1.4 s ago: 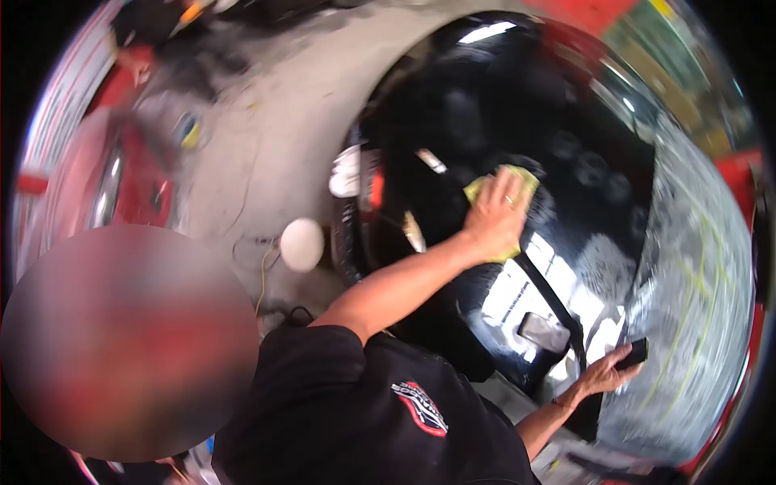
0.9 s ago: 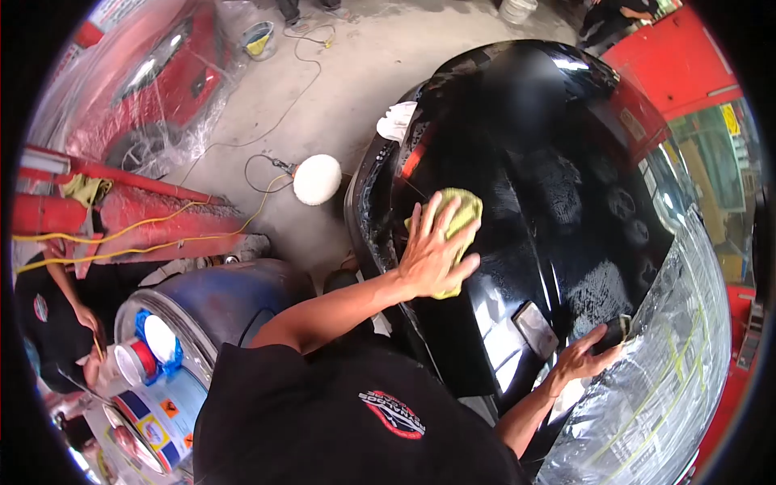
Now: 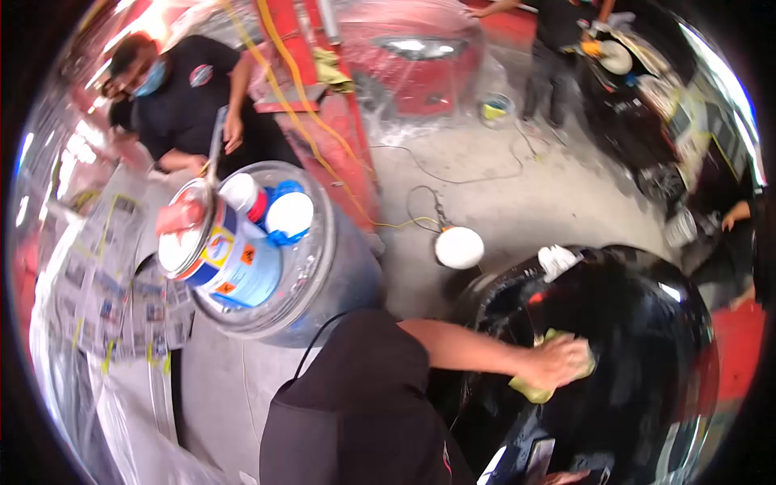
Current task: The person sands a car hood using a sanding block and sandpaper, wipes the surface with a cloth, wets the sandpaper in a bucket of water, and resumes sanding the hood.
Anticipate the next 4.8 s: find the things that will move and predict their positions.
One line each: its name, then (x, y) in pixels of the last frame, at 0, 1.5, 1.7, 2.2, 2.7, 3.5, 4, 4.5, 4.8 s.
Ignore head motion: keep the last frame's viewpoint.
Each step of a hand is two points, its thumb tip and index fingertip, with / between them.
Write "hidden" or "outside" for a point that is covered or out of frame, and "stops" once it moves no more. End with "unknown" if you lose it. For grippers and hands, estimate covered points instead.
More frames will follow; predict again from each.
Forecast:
yellow cloth: (548, 366) (613, 458) (611, 438) (636, 347) (596, 437) (572, 361) outside outside outside
wooden sanding block with sandpaper wrap: hidden outside outside (588, 484) outside outside outside outside outside
left hand: (566, 381)/(581, 367) (601, 475)/(620, 473) (600, 452)/(618, 452) (642, 363)/(651, 351) (581, 456)/(606, 456) (575, 371)/(592, 366) outside outside outside
right hand: (593, 467)/(601, 477) outside outside (583, 477)/outside (586, 480)/outside outside unknown

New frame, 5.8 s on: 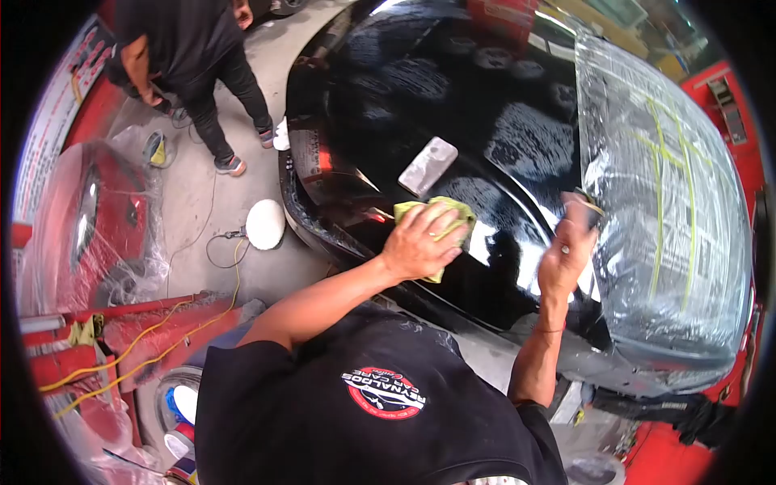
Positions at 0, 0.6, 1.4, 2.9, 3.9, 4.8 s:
yellow cloth: (436, 230) (424, 214) (358, 129) (338, 141) (314, 71) (197, 99)
flat gray sanding block: (427, 166) (429, 162) (624, 200) (514, 114) (511, 109) (371, 44)
wooden sanding block with sandpaper wrap: (583, 212) (455, 131) (640, 216) (547, 118) (544, 122) (367, 45)
left hand: (456, 251)/(464, 227) (446, 234)/(453, 207) (373, 123)/(375, 104) (353, 128)/(340, 107) (319, 59)/(318, 50) (205, 89)/(206, 95)
right hand: (559, 227)/(572, 199) (458, 183)/(465, 161) (615, 211)/(628, 206) (515, 130)/(536, 121) (499, 126)/(540, 111) (352, 46)/(362, 53)

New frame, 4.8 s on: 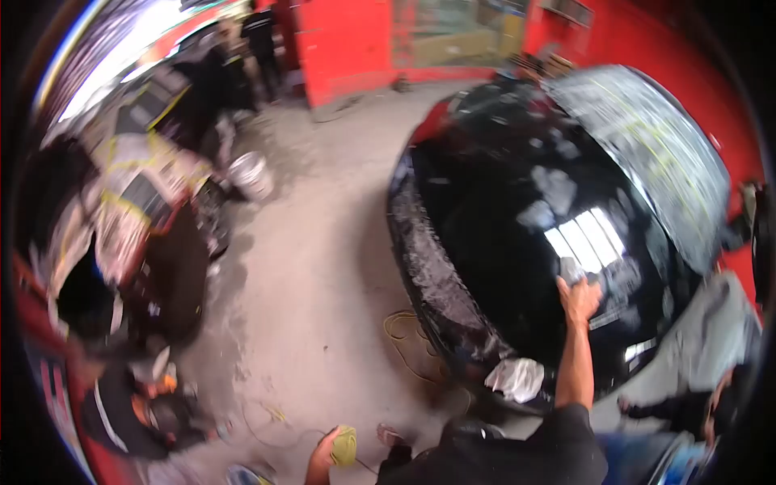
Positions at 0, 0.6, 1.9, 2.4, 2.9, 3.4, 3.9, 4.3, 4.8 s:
yellow cloth: (344, 446) (289, 278) (496, 126) (517, 140) (503, 102) (581, 136) (592, 142) (521, 88) (586, 151)
flat gray sanding block: (569, 270) (513, 222) (504, 216) (507, 222) (509, 235) (506, 239) (509, 231) (509, 232) (510, 218)
wooden sanding block with sandpaper wrap: (592, 279) (533, 230) (506, 229) (503, 229) (502, 240) (499, 242) (500, 231) (499, 237) (503, 224)
left hand: (338, 430)/(350, 433) (289, 270)/(294, 270) (489, 140)/(501, 133) (510, 144)/(523, 146) (496, 110)/(506, 108) (580, 144)/(589, 142) (592, 148)/(598, 150) (527, 95)/(531, 90) (584, 161)/(595, 159)
right hand: (562, 284)/(581, 285) (502, 232)/(521, 237) (490, 210)/(502, 228) (495, 212)/(501, 234) (496, 223)/(498, 247) (494, 227)/(494, 248) (497, 218)/(494, 239) (497, 218)/(496, 242) (501, 206)/(500, 225)

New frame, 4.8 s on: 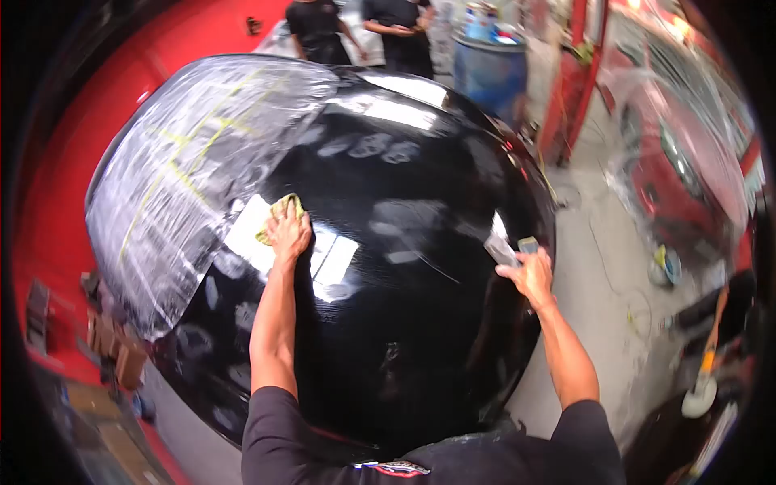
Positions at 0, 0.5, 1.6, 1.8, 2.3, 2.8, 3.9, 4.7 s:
yellow cloth: (281, 218) (392, 289) (360, 328) (394, 352) hidden hidden hidden hidden
flat gray sanding block: (501, 252) (499, 259) (456, 313) stops
wooden sanding block with sandpaper wrap: (527, 247) (531, 256) (600, 384) (630, 378) (675, 290) (666, 240) (641, 253) (660, 242)
left hand: (305, 215)/(289, 201) (436, 314)/(426, 288) (429, 347)/(412, 337) (518, 357)/(503, 360) (677, 287)/(676, 294) (669, 242)/(664, 240) (641, 256)/(640, 249) (662, 244)/(659, 243)
right hand: (499, 270)/(516, 257) (495, 279)/(517, 271) (597, 390)/(602, 375) (628, 387)/(629, 372) (674, 300)/(677, 289) (687, 257)/(686, 258) (667, 268)/(665, 269) (678, 263)/(676, 263)

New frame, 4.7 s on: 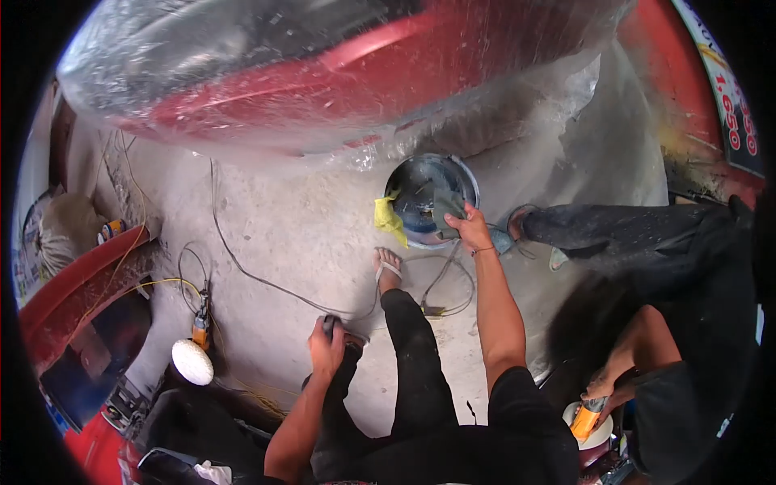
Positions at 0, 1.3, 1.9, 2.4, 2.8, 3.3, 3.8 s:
wooden sanding block with sandpaper wrap: (330, 326) outside outside outside outside outside outside
gray sandpaper sheet: (447, 211) outside outside outside outside outside outside
left hand: (338, 323)/(333, 318) outside outside outside outside outside outside
right hand: (446, 214)/(444, 204) outside outside outside outside outside outside

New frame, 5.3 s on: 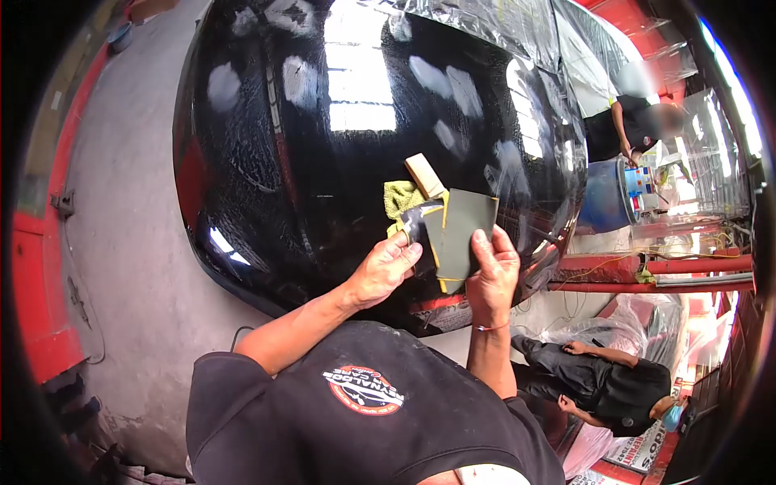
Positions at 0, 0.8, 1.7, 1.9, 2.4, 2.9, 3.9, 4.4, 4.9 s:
wooden sanding block with sandpaper wrap: (424, 176) (424, 176) (424, 176) (424, 176) (422, 169) (456, 204) (454, 269) (445, 269) (453, 266)
gray sandpaper sheet: (467, 233) (489, 243) (413, 245) (445, 244) (389, 217) (445, 198) (467, 265) (449, 273) (464, 274)
left hand: (421, 248)/(437, 233) (386, 220)/(407, 219) (399, 233)/(411, 223) (409, 240)/(391, 212) (372, 205)/(385, 196) (434, 186)/(452, 176) (468, 275)/(468, 252) (445, 277)/(427, 259) (439, 279)/(427, 254)
right hand: (478, 234)/(477, 219) (506, 239)/(495, 235) (424, 260)/(425, 248) (451, 250)/(453, 243) (418, 181)/(446, 161) (445, 220)/(470, 203) (468, 285)/(474, 267) (449, 288)/(450, 264) (462, 286)/(466, 258)

